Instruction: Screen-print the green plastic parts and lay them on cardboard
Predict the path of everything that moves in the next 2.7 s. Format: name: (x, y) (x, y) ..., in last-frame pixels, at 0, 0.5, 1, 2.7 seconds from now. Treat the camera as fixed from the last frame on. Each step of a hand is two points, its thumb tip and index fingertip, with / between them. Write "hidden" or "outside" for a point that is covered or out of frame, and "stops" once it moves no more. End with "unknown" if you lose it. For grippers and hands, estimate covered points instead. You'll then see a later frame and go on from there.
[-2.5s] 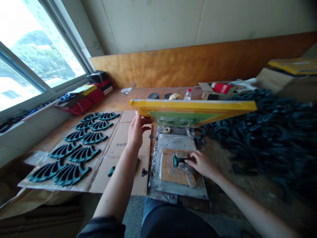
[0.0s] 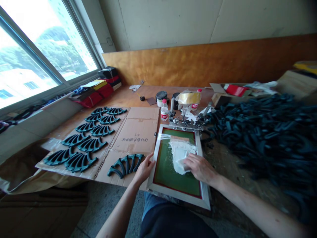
screen-printing frame with green mesh: (178, 164) (178, 163) (197, 130) (188, 121)
small ink squeegee: (185, 163) (188, 160) (192, 116) (192, 116)
curved green plastic part: hidden hidden (188, 162) (107, 169)
bunch of green plastic parts: (130, 163) (130, 163) (130, 163) (114, 154)
left hand: (154, 161)/(154, 154) (155, 160)/(153, 153) (149, 120)/(156, 123) (112, 171)/(113, 178)

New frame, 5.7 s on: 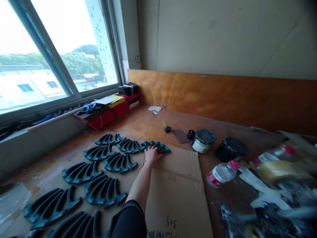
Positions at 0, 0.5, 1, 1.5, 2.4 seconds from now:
left hand: (163, 155)/(159, 149) (166, 173)/(159, 159) unknown

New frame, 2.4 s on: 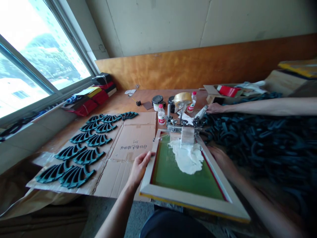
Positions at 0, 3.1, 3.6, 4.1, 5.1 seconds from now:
screen-printing frame with green mesh: (186, 167) (200, 122) (181, 172) (179, 169) (197, 128)
small ink squeegee: (187, 138) (187, 138) (187, 138) (182, 175) (185, 118)
left hand: (151, 153)/(155, 152) (142, 121)/(152, 124) (155, 164)/(155, 158) (155, 167)/(155, 161) (148, 126)/(154, 128)

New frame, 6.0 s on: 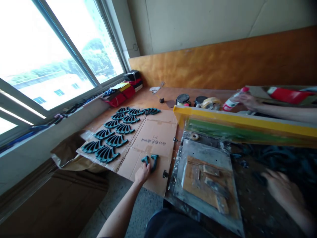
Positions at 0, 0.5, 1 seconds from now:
screen-printing frame with green mesh: (243, 127) (243, 127) (212, 177)
curved green plastic part: (261, 178) (208, 177) hidden
left hand: (149, 164)/(148, 167) (163, 138)/(165, 140) (172, 152)/(176, 155)
right hand: (268, 180)/(262, 175) (210, 178)/(206, 175) (244, 167)/(239, 162)

